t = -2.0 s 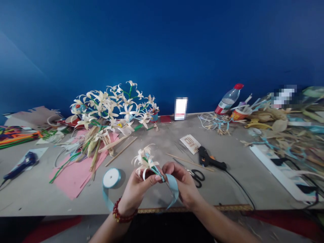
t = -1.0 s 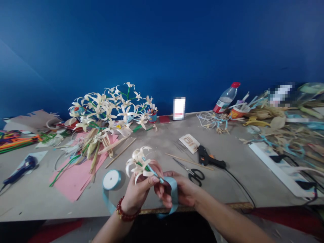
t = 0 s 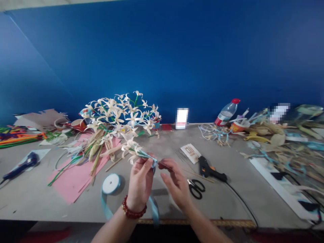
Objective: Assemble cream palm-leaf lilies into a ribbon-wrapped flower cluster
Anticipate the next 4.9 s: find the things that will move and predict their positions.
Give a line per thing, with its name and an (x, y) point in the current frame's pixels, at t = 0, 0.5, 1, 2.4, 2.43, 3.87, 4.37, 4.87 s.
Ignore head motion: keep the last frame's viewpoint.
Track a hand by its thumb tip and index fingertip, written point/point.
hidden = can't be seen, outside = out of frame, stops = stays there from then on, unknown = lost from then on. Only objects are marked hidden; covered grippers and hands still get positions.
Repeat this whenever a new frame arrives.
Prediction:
cream palm-leaf lily cluster: (136, 151) (140, 156) (143, 158) (145, 168) (145, 168) (143, 170) (138, 168) (122, 159)
light blue ribbon strip: (153, 206) (157, 193) (156, 214) (169, 188) (169, 188) (170, 194) (181, 179) (211, 207)
left hand: (151, 158)/(150, 156) (155, 161)/(152, 162) (158, 164)/(157, 164) (161, 173)/(163, 172) (162, 173)/(163, 172) (161, 175)/(161, 179) (158, 179)/(159, 182) (138, 171)/(138, 173)
right hand: (163, 174)/(162, 165) (162, 182)/(160, 176) (165, 175)/(160, 173) (175, 174)/(174, 177) (174, 174)/(174, 176) (169, 179)/(167, 171) (181, 170)/(180, 175) (190, 177)/(176, 171)

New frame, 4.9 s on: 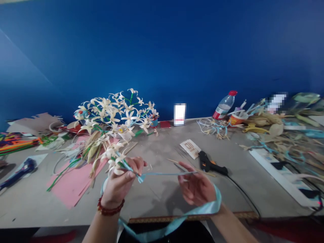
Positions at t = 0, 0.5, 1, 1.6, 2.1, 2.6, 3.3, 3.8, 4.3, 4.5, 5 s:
cream palm-leaf lily cluster: (118, 159) (119, 152) (137, 161) (143, 165) (145, 164) (148, 165) (148, 165) (151, 165) (150, 165) (153, 164) (154, 163)
light blue ribbon strip: (213, 202) (181, 196) (166, 200) (165, 192) (166, 191) (166, 189) (171, 199) (169, 199) (168, 199) (170, 201) (169, 203)
black hot glue gun: (209, 164) (209, 164) (209, 164) (209, 164) (209, 164) (209, 164) (209, 165) (208, 163) (225, 151) (227, 159) (190, 205)
left hand: (135, 171)/(136, 173) (136, 162)/(136, 161) (154, 171)/(153, 168) (160, 172)/(159, 169) (160, 171)/(160, 169) (163, 171)/(163, 171) (161, 172)/(157, 172) (163, 173)/(160, 172) (163, 173)/(160, 172) (164, 172)/(162, 172) (166, 172)/(164, 173)
right hand: (191, 174)/(176, 168) (184, 177)/(177, 172) (163, 179)/(160, 176) (165, 174)/(167, 179) (163, 179)/(167, 183) (165, 182)/(168, 186) (217, 170)/(212, 161) (216, 170)/(210, 163) (225, 152)/(220, 156) (219, 165)/(217, 170) (200, 210)/(190, 195)

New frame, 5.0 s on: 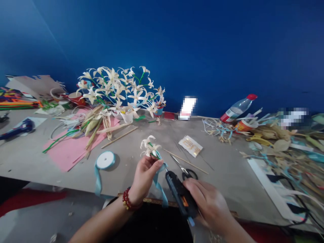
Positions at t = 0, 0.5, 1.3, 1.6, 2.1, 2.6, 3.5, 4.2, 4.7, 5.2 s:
cream palm-leaf lily cluster: (151, 148) (153, 150) (152, 149) (152, 149) (151, 149) (148, 150) (155, 148) (155, 148) (149, 153) (145, 160)
light blue ribbon strip: (159, 188) (160, 188) (160, 188) (160, 188) (160, 187) (159, 187) (161, 187) (160, 194) (169, 177) (166, 195)
black hot glue gun: (180, 194) (179, 192) (180, 192) (180, 191) (180, 192) (206, 168) (201, 156) stops
left hand: (162, 159)/(160, 160) (164, 160)/(160, 160) (164, 160)/(160, 160) (163, 160)/(160, 160) (163, 160)/(160, 160) (161, 160)/(159, 160) (166, 160)/(163, 160) (168, 161)/(165, 163) (163, 163)/(161, 161) (160, 167)/(160, 165)
right hand: (188, 199)/(181, 185) (188, 196)/(181, 186) (189, 197)/(183, 189) (190, 196)/(183, 189) (189, 197)/(184, 190) (211, 175)/(207, 167) (188, 187)/(181, 185) (164, 179)/(161, 177) (174, 191)/(165, 184) (176, 190)/(165, 187)

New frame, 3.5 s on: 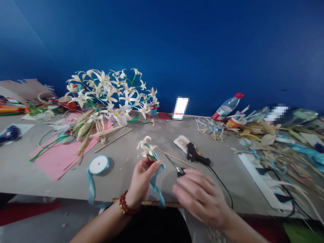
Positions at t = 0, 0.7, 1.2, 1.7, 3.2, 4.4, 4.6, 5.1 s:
cream palm-leaf lily cluster: (148, 149) (148, 149) (142, 154) (138, 162) (147, 157) (149, 156) (147, 157) (145, 160)
light blue ribbon strip: (156, 188) (154, 195) (162, 177) (160, 195) (179, 198) (169, 200) (169, 200) (178, 205)
left hand: (160, 160)/(157, 161) (162, 161)/(159, 164) (156, 164)/(155, 162) (154, 168)/(154, 166) (158, 172)/(161, 174) (159, 176)/(157, 176) (158, 177)/(157, 178) (161, 179)/(159, 182)
right hand: (181, 186)/(175, 184) (158, 180)/(155, 178) (167, 191)/(158, 184) (170, 189)/(158, 188) (170, 178)/(174, 179) (157, 181)/(162, 182) (157, 183)/(161, 183) (158, 187)/(159, 188)

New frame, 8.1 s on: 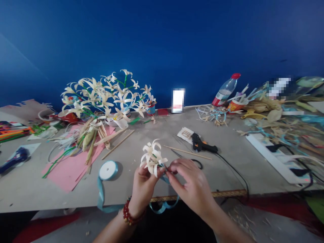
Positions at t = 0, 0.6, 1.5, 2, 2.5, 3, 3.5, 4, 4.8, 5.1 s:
cream palm-leaf lily cluster: (154, 159) (156, 155) (153, 155) (149, 152) (149, 152) (151, 151) (154, 148) (157, 143) stops
light blue ribbon strip: (170, 205) (172, 194) (170, 192) (170, 200) (166, 206) (163, 205) (166, 202) (159, 199) (155, 199) (155, 198)
left hand: (164, 167)/(163, 167) (165, 167)/(162, 168) (163, 168)/(160, 166) (159, 173)/(158, 169) (157, 169)/(154, 173) (157, 167)/(155, 172) (160, 170)/(159, 170) (157, 166)/(159, 168) (156, 166)/(156, 171) (155, 167)/(156, 171)
right hand: (170, 171)/(171, 174) (171, 170)/(171, 176) (168, 169)/(168, 174) (163, 169)/(164, 174) (161, 170)/(163, 175) (160, 169)/(161, 171) (163, 165)/(163, 167) (160, 160)/(161, 160) stops

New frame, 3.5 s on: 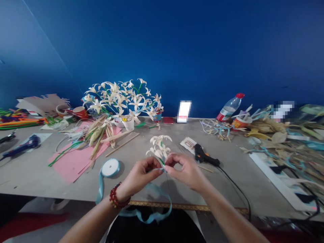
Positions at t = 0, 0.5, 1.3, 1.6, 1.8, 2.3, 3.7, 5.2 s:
cream palm-leaf lily cluster: (159, 149) (162, 145) (163, 146) (162, 146) (162, 146) (160, 149) (152, 150) (150, 152)
light blue ribbon strip: (167, 202) (160, 200) (156, 198) (157, 197) (158, 198) (161, 197) (159, 195) (161, 201)
left hand: (163, 170)/(162, 171) (160, 168)/(162, 170) (159, 166)/(159, 172) (158, 167)/(160, 172) (158, 166)/(160, 170) (155, 163)/(154, 168) (157, 165)/(155, 168) (155, 166)/(153, 171)
right hand: (166, 166)/(166, 169) (164, 162)/(165, 162) (163, 163)/(165, 165) (163, 160)/(165, 163) (164, 161)/(166, 164) (163, 165)/(165, 166) (157, 163)/(158, 165) (166, 167)/(169, 165)

